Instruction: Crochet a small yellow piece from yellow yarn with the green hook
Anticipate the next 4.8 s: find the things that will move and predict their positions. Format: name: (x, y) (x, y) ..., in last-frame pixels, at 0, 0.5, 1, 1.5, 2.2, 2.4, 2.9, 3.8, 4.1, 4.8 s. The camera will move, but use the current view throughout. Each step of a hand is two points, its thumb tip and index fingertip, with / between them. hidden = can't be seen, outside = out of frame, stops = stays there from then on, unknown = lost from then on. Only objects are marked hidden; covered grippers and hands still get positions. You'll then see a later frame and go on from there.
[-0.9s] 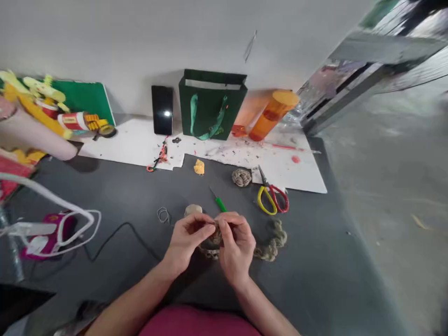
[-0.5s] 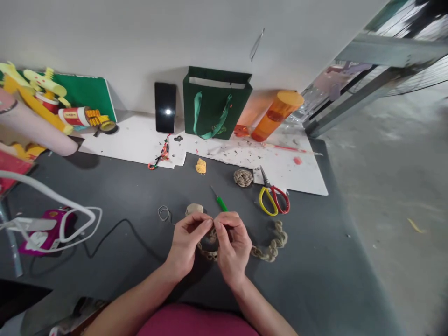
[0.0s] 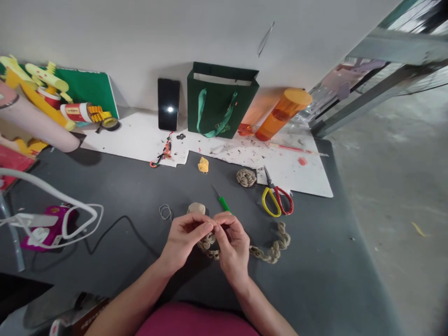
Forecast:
beige crocheted yarn strip: (211, 249) (214, 252) (214, 253) (213, 252) (210, 259) (212, 257) (217, 255) stops
left hand: (214, 223)/(212, 226) (214, 240)/(206, 241) (210, 230)/(206, 233) (208, 225)/(203, 229) (215, 251)/(204, 249) (215, 249)/(208, 247) (218, 245)/(210, 245) (215, 235)/(209, 242) (214, 240)/(208, 243) (216, 229)/(207, 237)
right hand: (214, 222)/(214, 227) (214, 232)/(212, 235) (211, 225)/(211, 231) (210, 226)/(206, 229) (208, 247)/(209, 246) (208, 243)/(213, 245) (209, 239)/(214, 242) (208, 241)/(216, 237) (208, 244)/(216, 240) (215, 226)/(212, 225)

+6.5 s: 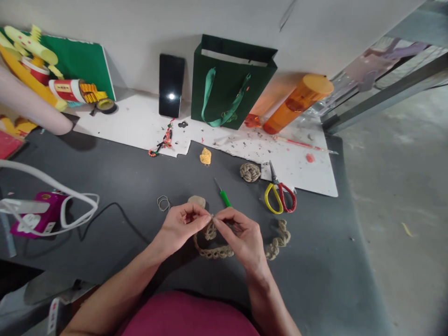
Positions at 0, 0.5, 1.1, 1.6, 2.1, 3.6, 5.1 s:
left hand: (215, 219)/(207, 222) (217, 218)/(207, 222) (217, 217)/(209, 221) (219, 218)/(211, 224) (218, 219)/(210, 228) (216, 214)/(207, 222) (216, 228)/(208, 236)
right hand: (214, 219)/(214, 225) (214, 217)/(215, 220) (217, 215)/(216, 218) (216, 217)/(215, 219) (217, 217)/(214, 221) (215, 212)/(213, 219) (211, 234)/(212, 224)

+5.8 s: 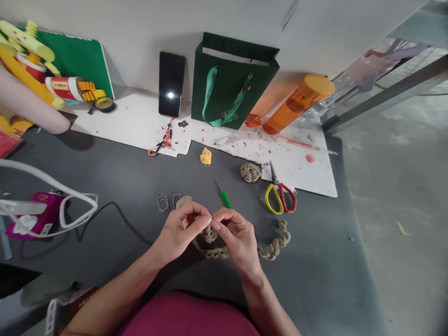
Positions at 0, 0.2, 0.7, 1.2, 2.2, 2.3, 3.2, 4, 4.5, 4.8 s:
left hand: (214, 218)/(208, 224) (213, 214)/(206, 224) (213, 219)/(209, 227) (214, 223)/(209, 232) (215, 224)/(209, 231) (215, 226)/(209, 231) (217, 232)/(207, 239) (216, 224)/(210, 229) stops
right hand: (210, 221)/(212, 225) (211, 221)/(213, 224) (217, 222)/(217, 226) (215, 227)/(209, 228) (214, 225)/(212, 221) (212, 223)/(211, 222) (219, 241)/(210, 243) (215, 226)/(217, 229) (218, 223)/(218, 226) (214, 225)/(212, 223)

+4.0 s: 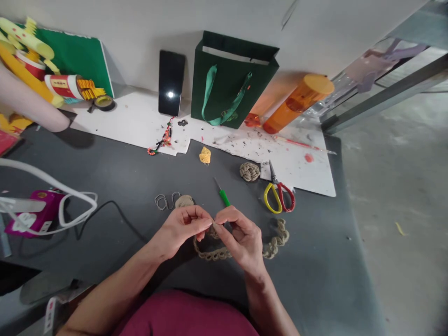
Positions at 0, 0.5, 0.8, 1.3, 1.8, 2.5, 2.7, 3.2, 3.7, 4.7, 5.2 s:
right hand: (214, 224)/(216, 227) (217, 222)/(217, 225) (214, 223)/(211, 221) (214, 225)/(213, 228) (215, 231)/(211, 237) (215, 227)/(214, 228) (215, 224)/(215, 228) (216, 221)/(215, 226) (215, 217)/(216, 221) (218, 213)/(216, 217) (216, 217)/(215, 222)

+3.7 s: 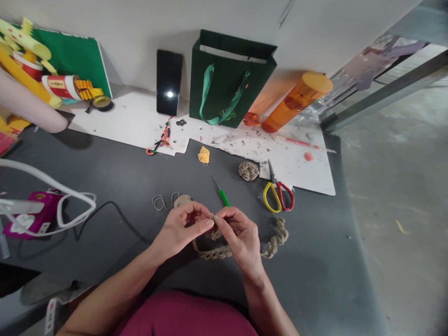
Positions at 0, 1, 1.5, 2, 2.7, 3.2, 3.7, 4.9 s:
left hand: (214, 220)/(210, 220) (217, 218)/(208, 222) (217, 226)/(207, 229) (209, 214)/(211, 223) (214, 237)/(202, 239) (213, 242)/(202, 242) (215, 233)/(209, 233) (212, 214)/(203, 226)
right hand: (214, 217)/(214, 221) (216, 213)/(214, 217) (214, 216)/(213, 221) (214, 214)/(212, 219) (211, 231)/(211, 235) (210, 237)/(210, 239) (214, 223)/(214, 228) (211, 219)/(211, 220)

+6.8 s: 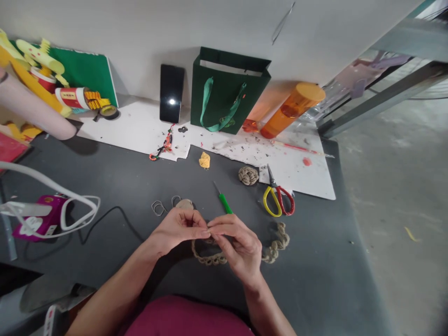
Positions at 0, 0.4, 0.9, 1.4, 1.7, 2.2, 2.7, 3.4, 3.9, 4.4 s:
left hand: (215, 235)/(204, 235) (214, 234)/(203, 232) (213, 231)/(206, 226) (214, 229)/(207, 224) (213, 230)/(207, 226) (213, 227)/(202, 229) (215, 223)/(205, 226) (210, 222)/(204, 228) (211, 221)/(206, 226) (215, 221)/(209, 223)
right hand: (213, 231)/(207, 234) (215, 233)/(203, 231) (216, 228)/(202, 223) (212, 223)/(204, 223) (213, 223)/(204, 225) (213, 222)/(204, 224) (214, 220)/(207, 223) (216, 231)/(203, 229) (212, 223)/(212, 224) (214, 222)/(213, 226)

